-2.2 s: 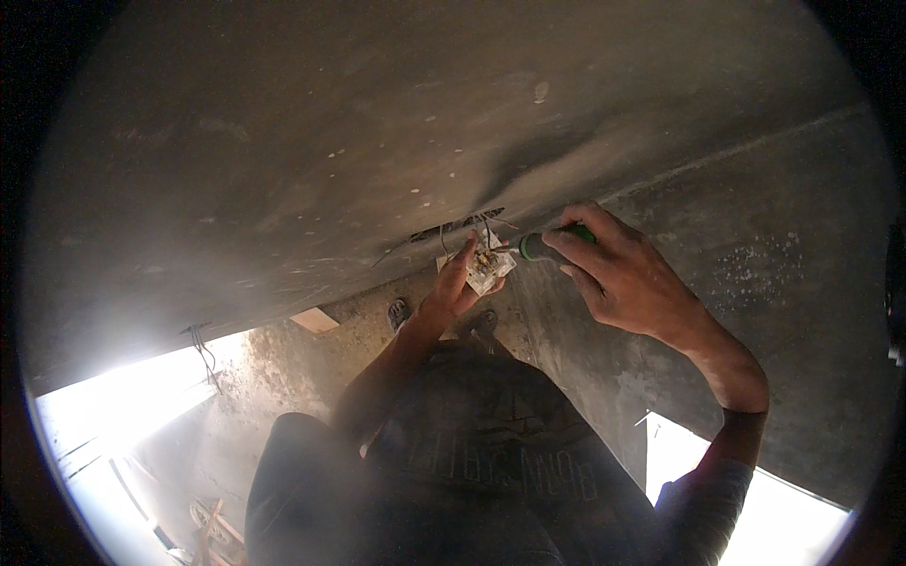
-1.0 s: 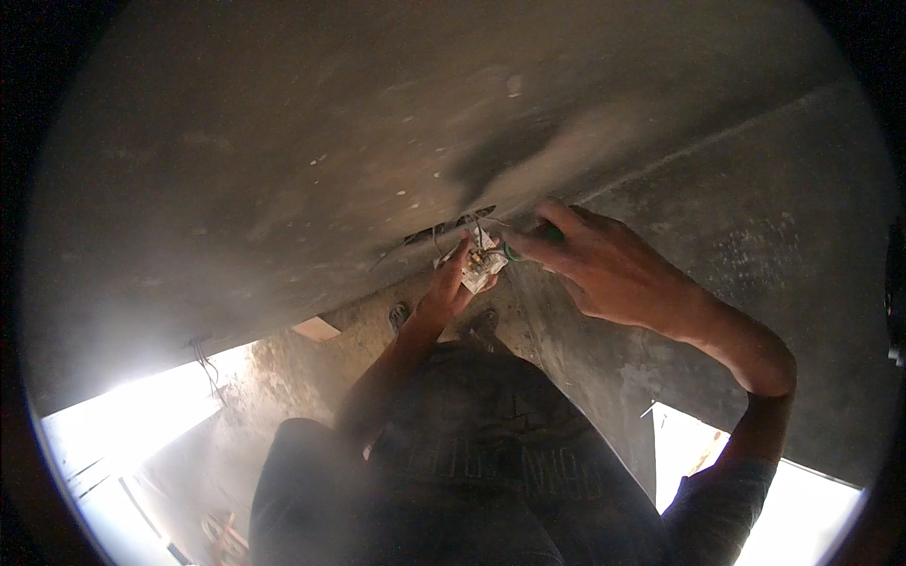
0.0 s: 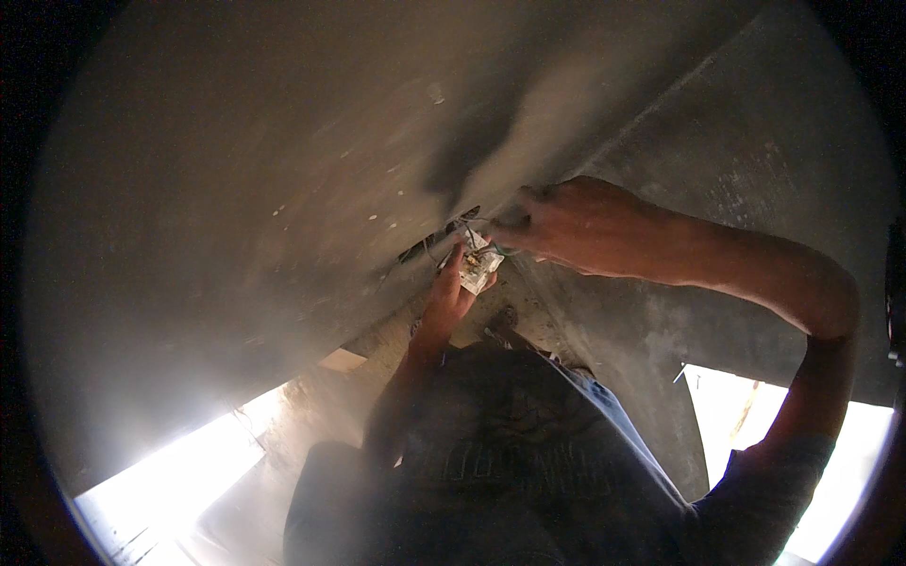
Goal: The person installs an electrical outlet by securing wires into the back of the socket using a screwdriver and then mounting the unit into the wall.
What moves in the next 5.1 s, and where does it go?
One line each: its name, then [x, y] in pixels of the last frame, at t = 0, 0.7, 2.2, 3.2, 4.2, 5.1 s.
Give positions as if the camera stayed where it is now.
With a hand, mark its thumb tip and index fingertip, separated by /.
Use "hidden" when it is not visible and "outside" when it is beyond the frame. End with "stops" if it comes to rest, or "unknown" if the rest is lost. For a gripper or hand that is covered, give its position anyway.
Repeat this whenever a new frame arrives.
green and black screwdriver: [507, 242] [591, 252] [548, 406] hidden hidden hidden
left hand: [455, 243]/[473, 238] [466, 268]/[465, 248] [480, 233]/[479, 226] [412, 287]/[417, 276] [439, 257]/[440, 253] [454, 234]/[461, 224]
right hand: [539, 262]/[509, 230] [600, 283]/[579, 232] [543, 395]/[539, 391] [516, 318]/[510, 301] [470, 234]/[474, 224] [471, 227]/[471, 219]

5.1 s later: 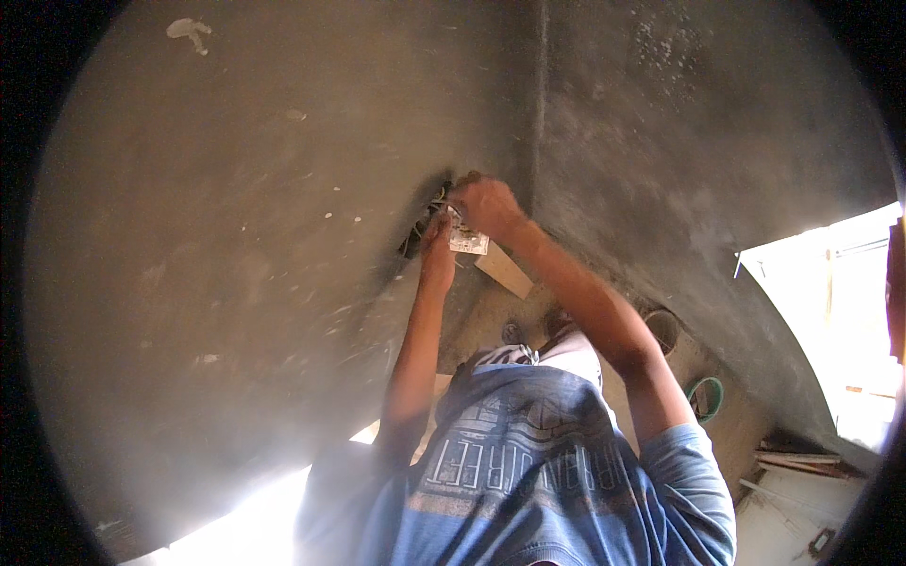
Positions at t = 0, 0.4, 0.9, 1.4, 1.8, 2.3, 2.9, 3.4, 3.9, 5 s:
white square electrical socket: [469, 235] [456, 240] [452, 248] [453, 245] [453, 245] [453, 245] [453, 245] [452, 248] [461, 248] [471, 220]
white electrical wire: [401, 259] [401, 259] [401, 259] [401, 259] [406, 259] [404, 256] hidden hidden hidden [433, 242]
left hand: [446, 218]/[453, 208] [435, 224]/[447, 210] [428, 229]/[437, 221] [407, 278]/[394, 273] [415, 279]/[405, 279] [411, 278]/[398, 275] [410, 268]/[400, 265] [430, 286]/[422, 287] [444, 273]/[447, 267] [442, 252]/[439, 242]
right hand: [460, 206]/[458, 200] [454, 208]/[456, 202] [458, 194]/[454, 199] [433, 212]/[428, 204] [432, 223]/[428, 215] [435, 224]/[427, 214] [455, 212]/[446, 207] [469, 227]/[457, 228] [500, 224]/[491, 215] [482, 207]/[476, 206]

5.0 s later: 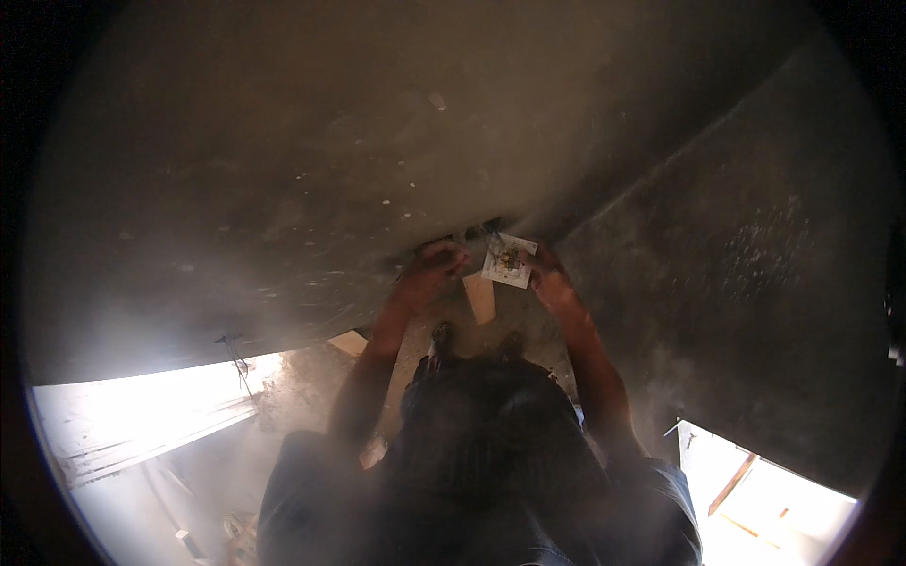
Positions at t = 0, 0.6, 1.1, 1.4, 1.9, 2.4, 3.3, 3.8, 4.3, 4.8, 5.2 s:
dark-handled pliers: hidden hidden hidden hidden hidden hidden outside outside outside [516, 295] [513, 262]
white electrical wire: [462, 252] [482, 243] [485, 252] [487, 254] [485, 249] [484, 241] hidden hidden [474, 222] [498, 232] [509, 218]
left hand: [462, 265]/[465, 253] [473, 258]/[492, 247] [467, 262]/[484, 252] [468, 264]/[486, 256] [469, 262]/[491, 255] [474, 252]/[482, 246] [570, 308]/[569, 304] [483, 495]/[484, 488] [471, 224]/[477, 214] [494, 231]/[501, 223] [502, 223]/[511, 213]
right hand: [524, 253]/[517, 245] [522, 250]/[515, 240] [491, 274]/[499, 261] [487, 274]/[492, 261] [536, 296]/[540, 277] [515, 414]/[516, 410] [472, 503]/[477, 500] outside outside [509, 310]/[517, 300] [515, 276]/[515, 282]

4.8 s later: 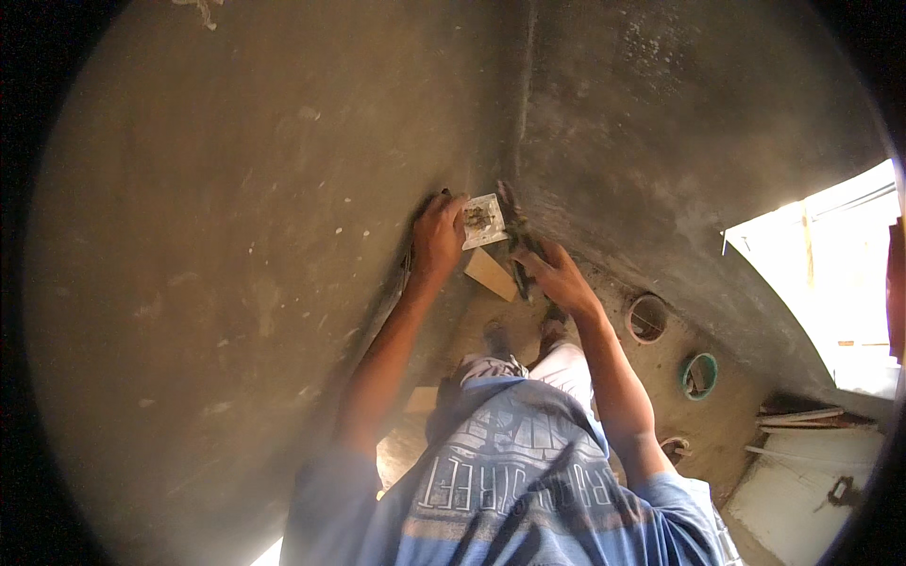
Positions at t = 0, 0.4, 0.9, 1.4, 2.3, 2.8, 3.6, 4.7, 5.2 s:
dark-handled pliers: [517, 233] [494, 213] [483, 208] [480, 207] [526, 290] [504, 266] [481, 240] [593, 365] outside
left hand: [461, 207]/[461, 197] [461, 196]/[462, 184] [462, 196]/[464, 186] [466, 196]/[464, 189] [463, 232]/[462, 218] [465, 234]/[461, 220] [472, 226]/[465, 217] [440, 229]/[434, 217] [560, 563]/[784, 471]
right hand: [522, 251]/[522, 242] [504, 224]/[509, 230] [493, 223]/[501, 219] [485, 225]/[492, 225] [523, 307]/[526, 308] [499, 286]/[503, 285] [481, 264]/[493, 257] [578, 376]/[579, 373] outside

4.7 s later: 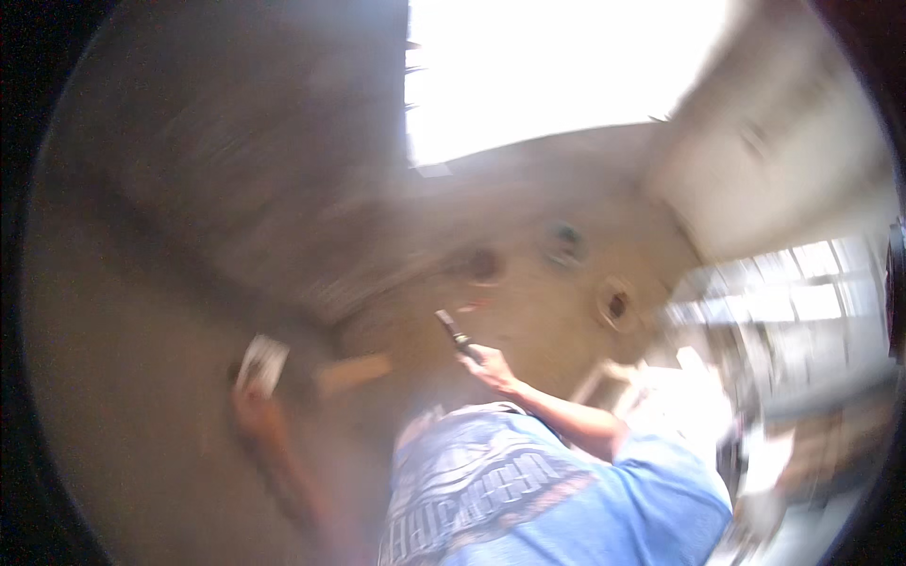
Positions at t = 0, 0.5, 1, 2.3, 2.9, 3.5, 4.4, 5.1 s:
white square electrical socket: [263, 364] [263, 364] [263, 364] [301, 367] [307, 367] stops
dark-handled pliers: [460, 340] [711, 427] [695, 439] hidden hidden hidden hidden hidden
white electrical wire: hidden hidden [252, 368] [290, 385] [294, 387] stops
left hand: [271, 362]/[263, 357] [220, 459]/[235, 295] unknown
right hand: [471, 356]/[472, 353] [684, 432]/[698, 432] [606, 354]/[604, 346] [327, 378]/[286, 345] [335, 383]/[296, 346] stops

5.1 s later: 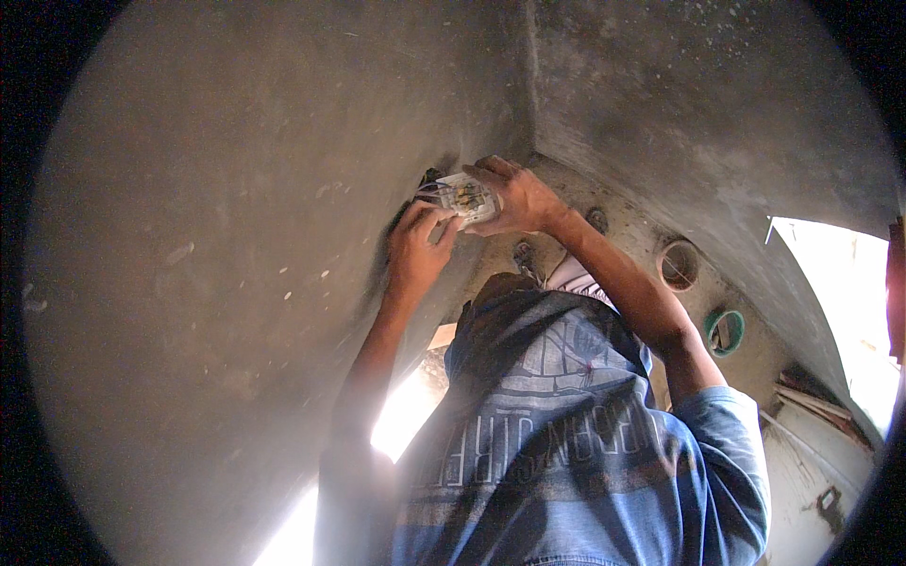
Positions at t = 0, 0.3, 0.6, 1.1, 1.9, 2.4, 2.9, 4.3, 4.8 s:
left hand: [457, 221]/[448, 215] [454, 219]/[445, 218] [448, 223]/[444, 216] [446, 221]/[446, 214] [449, 226]/[444, 222] [437, 207]/[437, 197] [436, 218]/[432, 213] [437, 222]/[429, 209] [431, 211]/[429, 202]

